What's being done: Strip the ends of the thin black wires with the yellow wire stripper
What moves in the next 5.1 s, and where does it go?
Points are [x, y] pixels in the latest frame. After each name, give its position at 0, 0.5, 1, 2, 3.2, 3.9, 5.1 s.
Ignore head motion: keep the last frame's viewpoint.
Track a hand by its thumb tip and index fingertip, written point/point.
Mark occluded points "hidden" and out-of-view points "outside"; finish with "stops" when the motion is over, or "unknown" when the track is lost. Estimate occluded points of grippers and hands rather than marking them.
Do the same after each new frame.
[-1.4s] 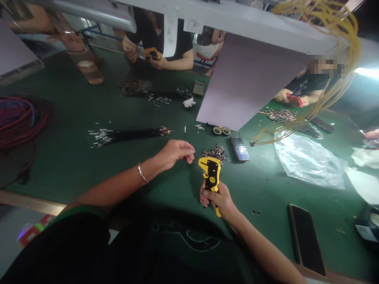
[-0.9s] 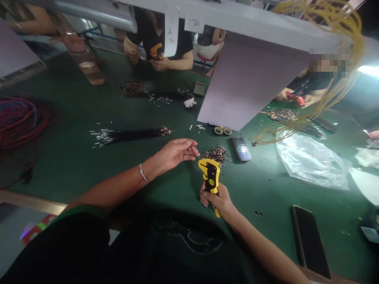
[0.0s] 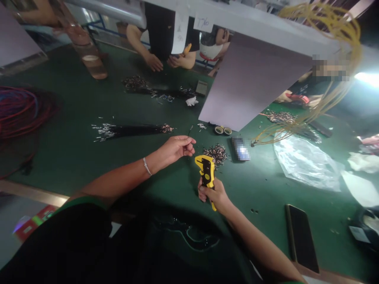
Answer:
yellow and black wire stripper: [207, 177] [207, 175] [214, 177] [239, 168] [188, 189] [190, 186] [207, 185]
thin black wire: [188, 139] [186, 140] [192, 144] [178, 135] [176, 133] [176, 135] [153, 127]
left hand: [193, 140]/[194, 143] [194, 143]/[194, 145] [195, 147]/[195, 150] [189, 138]/[187, 142] [185, 130]/[185, 135] [185, 132]/[184, 138] [164, 114]/[164, 124]
right hand: [199, 187]/[203, 185] [202, 190]/[203, 185] [207, 193]/[207, 187] [229, 186]/[229, 177] [192, 196]/[192, 186] [194, 192]/[193, 181] [202, 198]/[196, 176]

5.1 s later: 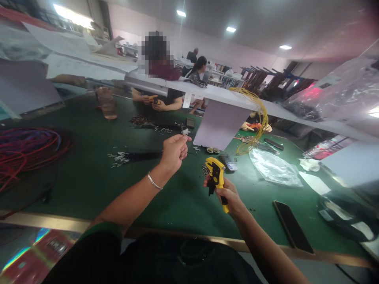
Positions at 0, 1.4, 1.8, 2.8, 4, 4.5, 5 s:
thin black wire: [183, 143] [198, 148] [199, 150] [200, 150] [203, 151] stops
left hand: [190, 135]/[189, 140] [204, 143]/[204, 147] [205, 145]/[204, 148] [205, 146]/[205, 149] [207, 149]/[207, 153] stops
right hand: [216, 189]/[208, 177] [216, 195]/[207, 180] [215, 195]/[206, 179] [218, 197]/[208, 181] [216, 195]/[210, 185] [218, 192]/[212, 187] [216, 193]/[213, 189]

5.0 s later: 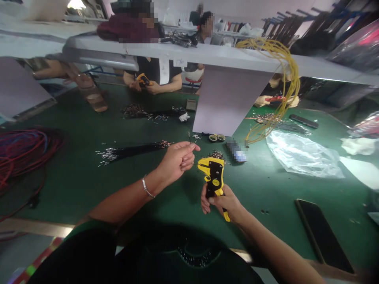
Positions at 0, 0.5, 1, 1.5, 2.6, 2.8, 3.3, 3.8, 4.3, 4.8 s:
yellow and black wire stripper: [216, 183] [215, 186] [210, 186] [207, 189] [212, 180] [211, 180] [210, 185] [207, 181] [210, 181] [210, 179]
thin black wire: [191, 146] [190, 145] [188, 145] [188, 148] [194, 152] [193, 154] [190, 149] [188, 148] [190, 149] [194, 154]
right hand: [208, 202]/[205, 196] [206, 204]/[205, 198] [203, 203]/[202, 197] [202, 204]/[201, 198] [205, 196]/[205, 189] [205, 195]/[204, 189] [205, 203]/[203, 195] [206, 198]/[204, 190] [206, 199]/[204, 190] [206, 194]/[204, 188]

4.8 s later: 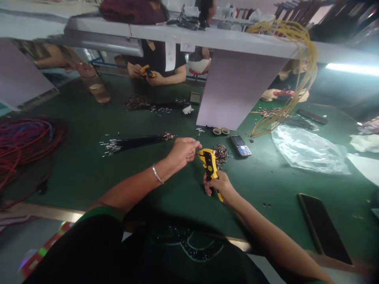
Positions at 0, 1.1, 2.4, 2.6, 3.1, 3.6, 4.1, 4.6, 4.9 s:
yellow and black wire stripper: [211, 170] [214, 172] [200, 178] [198, 179] [208, 175] [213, 171] [229, 162] [216, 170] [197, 186]
thin black wire: [196, 145] [192, 142] [191, 141] [190, 141] [190, 140] [191, 141] [180, 132] [181, 130] [180, 128]
left hand: [198, 142]/[198, 147] [195, 139]/[195, 144] [197, 141]/[197, 146] [196, 141]/[197, 145] [194, 139]/[194, 143] [194, 138]/[194, 143] [186, 131]/[187, 134] [187, 126]/[187, 131] [184, 124]/[186, 129]
right hand: [207, 185]/[205, 179] [211, 192]/[207, 184] [205, 194]/[204, 191] [205, 195]/[204, 190] [207, 197]/[202, 188] [211, 193]/[207, 184] [224, 179]/[221, 172] [212, 188]/[207, 177] [204, 197]/[195, 183]

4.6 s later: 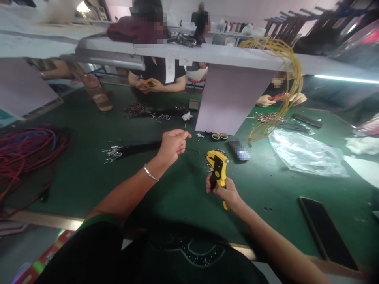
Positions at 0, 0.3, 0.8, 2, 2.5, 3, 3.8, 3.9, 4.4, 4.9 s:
yellow and black wire stripper: [219, 175] [200, 192] [193, 199] stops
thin black wire: [184, 136] [183, 134] [184, 136] [204, 161] [196, 169] [198, 188] [206, 192] [205, 192] [204, 192] [195, 180]
left hand: [190, 133]/[190, 138] [187, 131]/[189, 136] [189, 132]/[190, 137] [212, 159]/[212, 164] [200, 167]/[201, 171] [201, 185]/[199, 191] [203, 193]/[205, 198] [202, 194]/[203, 197] [199, 194]/[202, 196] [196, 181]/[196, 184]
right hand: [215, 193]/[210, 182] [207, 202]/[198, 188] [200, 206]/[194, 192] [212, 185]/[209, 188] [210, 189]/[205, 194] [211, 190]/[206, 194] [215, 191]/[212, 198] [214, 193]/[211, 199] [209, 193]/[211, 199] [205, 205]/[200, 193]

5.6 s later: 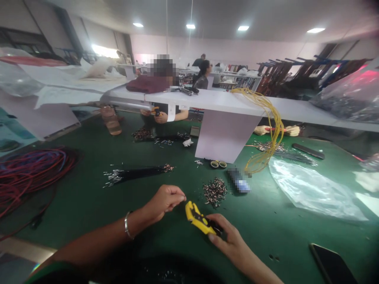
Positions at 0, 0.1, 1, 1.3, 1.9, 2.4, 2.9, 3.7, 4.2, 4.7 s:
yellow and black wire stripper: [203, 222] [213, 219] [232, 210] [228, 211] [219, 210] [217, 213] [214, 217] [214, 217] [212, 216] [209, 216]
thin black wire: [184, 198] [183, 195] [197, 191] [196, 188] [198, 193] [197, 195] stops
left hand: [186, 198]/[184, 202] [184, 195]/[183, 199] [196, 193]/[194, 194] [195, 190]/[196, 192] [194, 192]/[198, 195] [194, 195]/[198, 197] [194, 196]/[199, 198] [193, 198]/[200, 200] [192, 197]/[199, 199] [191, 195]/[197, 198]
right hand: [211, 235]/[206, 221] [216, 228]/[210, 217] [232, 233]/[223, 219] [227, 234]/[218, 216] [223, 240]/[207, 217] [220, 240]/[206, 218] [217, 238]/[207, 224] [214, 240]/[205, 228] [204, 231]/[205, 228] [202, 228]/[204, 227]

